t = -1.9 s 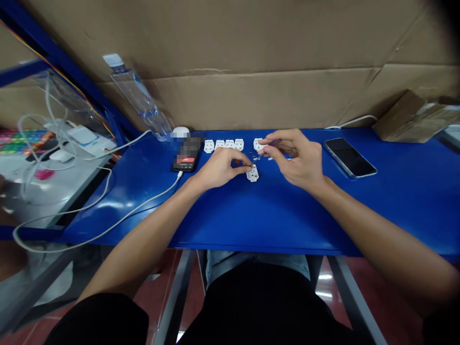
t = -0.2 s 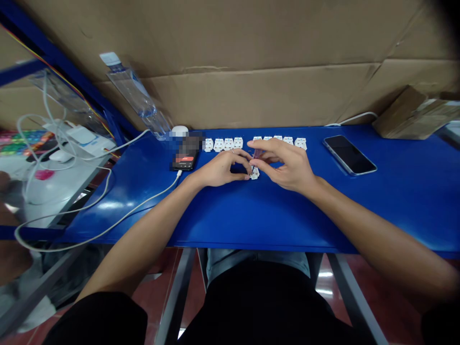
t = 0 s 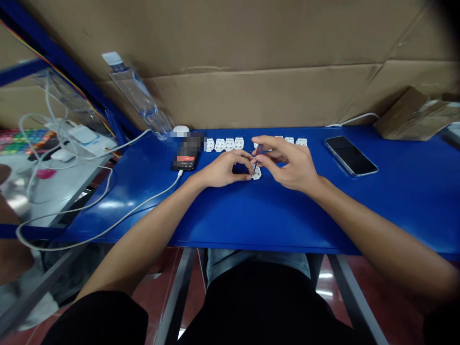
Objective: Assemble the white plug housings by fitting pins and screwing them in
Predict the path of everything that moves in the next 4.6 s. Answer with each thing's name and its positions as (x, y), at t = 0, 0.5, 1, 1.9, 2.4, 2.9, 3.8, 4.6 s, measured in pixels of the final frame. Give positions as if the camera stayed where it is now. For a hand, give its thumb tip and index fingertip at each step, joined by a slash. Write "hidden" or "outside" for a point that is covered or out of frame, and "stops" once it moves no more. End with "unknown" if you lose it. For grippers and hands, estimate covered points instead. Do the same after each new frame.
small purple-handled screwdriver: (258, 155) (259, 156) (259, 156) (259, 153) (261, 155) (262, 155) (279, 136) (292, 128)
white plug housing: (256, 172) (257, 173) (257, 173) (257, 173) (258, 172) (258, 172) (255, 169) (249, 140)
left hand: (254, 178)/(254, 177) (255, 178)/(255, 177) (255, 178)/(255, 177) (255, 178)/(255, 178) (256, 178)/(256, 177) (257, 178)/(256, 178) (258, 178)/(259, 164) (248, 148)/(251, 134)
right hand: (260, 159)/(250, 141) (258, 161)/(250, 142) (259, 158)/(249, 140) (260, 157)/(248, 141) (255, 158)/(254, 145) (256, 158)/(256, 148) (278, 138)/(276, 123) (290, 129)/(286, 116)

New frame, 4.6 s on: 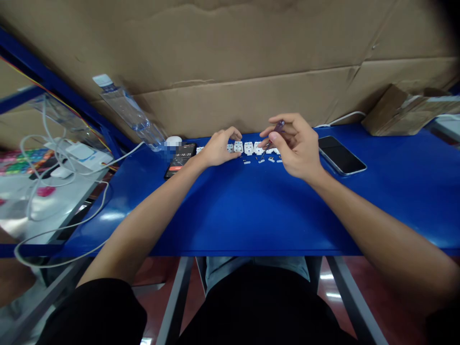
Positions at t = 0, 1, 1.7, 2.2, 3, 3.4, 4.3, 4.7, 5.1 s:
small purple-handled screwdriver: (274, 134) (271, 136) (261, 144) (256, 147) (255, 148) (256, 151) (264, 140) stops
white plug housing: (249, 149) (249, 149) (251, 181) (251, 181) (251, 181) (251, 181) (249, 179) stops
small metal plug pin: (247, 163) (247, 163) (247, 163) (247, 163) (247, 163) (247, 163) (247, 163) (247, 163) (238, 170)
left hand: (239, 154)/(241, 140) (248, 154)/(249, 154) (247, 173)/(245, 169) (229, 161)/(229, 158) (239, 163)/(240, 162) (242, 168)/(245, 168) (250, 177)/(244, 167) (236, 166)/(250, 162) (234, 169)/(239, 171)
right hand: (270, 136)/(268, 123) (269, 138)/(266, 126) (257, 148)/(262, 141) (253, 151)/(259, 144) (254, 148)/(261, 141) (253, 155)/(254, 139) (262, 146)/(265, 121) stops

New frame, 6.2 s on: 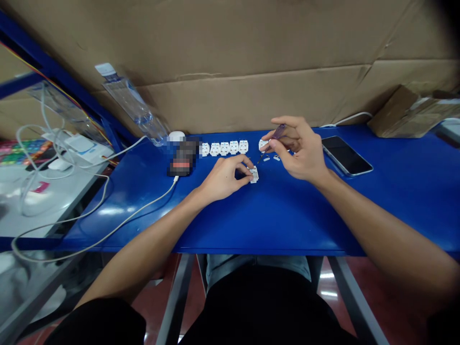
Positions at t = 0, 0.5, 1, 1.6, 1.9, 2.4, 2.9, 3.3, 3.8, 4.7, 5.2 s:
small purple-handled screwdriver: (272, 139) (264, 150) (261, 156) stops
right hand: (268, 148)/(271, 123) (264, 158)/(260, 137) (259, 165)/(251, 145) (258, 161)/(251, 144) (257, 161)/(251, 144) (259, 157)/(246, 142) (257, 160)/(248, 144) (259, 158)/(245, 144) (257, 157)/(248, 148) (255, 160)/(256, 151) (261, 157)/(247, 150)

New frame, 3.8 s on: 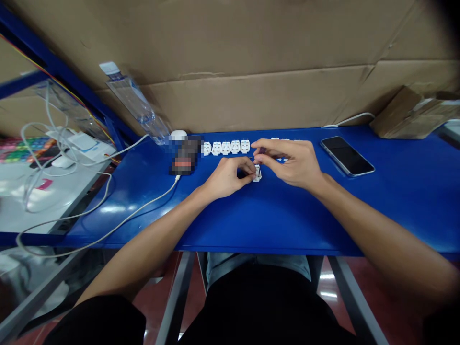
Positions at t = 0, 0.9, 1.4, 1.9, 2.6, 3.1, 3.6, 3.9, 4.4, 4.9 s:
left hand: (254, 176)/(256, 176) (255, 182)/(255, 179) (255, 181)/(255, 177) (254, 181)/(254, 177) (241, 162)/(242, 156) (246, 163)/(246, 164) (257, 173)/(255, 174) (256, 176)/(257, 178) (253, 180)/(253, 173) (254, 180)/(254, 177)
right hand: (259, 156)/(250, 147) (257, 159)/(258, 150) (263, 157)/(249, 149) (260, 152)/(262, 146) (263, 148)/(268, 144) (263, 150)/(266, 146) (263, 157)/(250, 134) (260, 160)/(252, 141) (262, 161)/(250, 144) (260, 160)/(247, 144)

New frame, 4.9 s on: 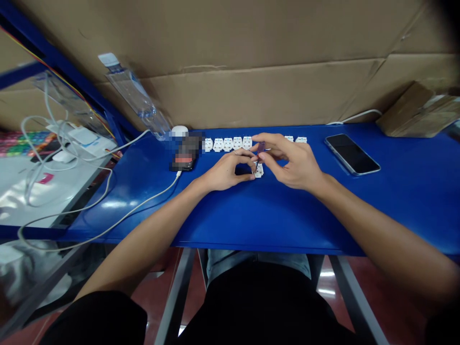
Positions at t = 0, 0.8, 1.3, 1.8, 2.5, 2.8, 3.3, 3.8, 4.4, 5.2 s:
small purple-handled screwdriver: (260, 153) (264, 154) (260, 153) (262, 152) (259, 153) (263, 153) (261, 153) (266, 161) hidden hidden
white plug housing: (258, 171) (259, 170) (259, 169) (259, 170) (259, 170) (259, 170) (259, 169) (257, 163) (257, 150) (256, 143)
left hand: (256, 177)/(256, 173) (258, 176)/(256, 174) (258, 176)/(256, 173) (258, 177)/(256, 173) (258, 176)/(255, 173) (259, 177)/(256, 174) (259, 176)/(257, 174) (252, 171)/(250, 160) (250, 165)/(249, 160) (251, 165)/(250, 161)
right hand: (262, 156)/(249, 140) (259, 154)/(252, 140) (261, 153)/(248, 139) (262, 152)/(250, 137) (259, 155)/(246, 143) (256, 156)/(259, 149) (257, 158)/(250, 147) (260, 170)/(260, 166) (260, 156)/(261, 155) (274, 146)/(272, 148)

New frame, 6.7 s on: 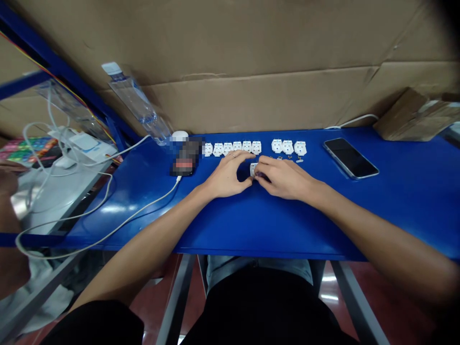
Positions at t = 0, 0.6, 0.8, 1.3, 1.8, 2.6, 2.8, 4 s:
small purple-handled screwdriver: hidden (278, 139) (278, 139) (275, 141) (272, 143) (270, 149) (271, 149) (277, 160)
left hand: (250, 177)/(258, 159) (257, 180)/(259, 164) (258, 181)/(259, 163) (253, 167)/(252, 158) (255, 165)/(254, 166) (254, 168)/(253, 171) (254, 169)/(253, 169) (256, 179)/(255, 173)
right hand: (260, 175)/(256, 175) (277, 135)/(280, 134) (275, 139)/(280, 136) (275, 138)/(278, 134) (272, 142)/(275, 137) (266, 150)/(268, 140) (267, 150)/(269, 139) (274, 163)/(274, 165)

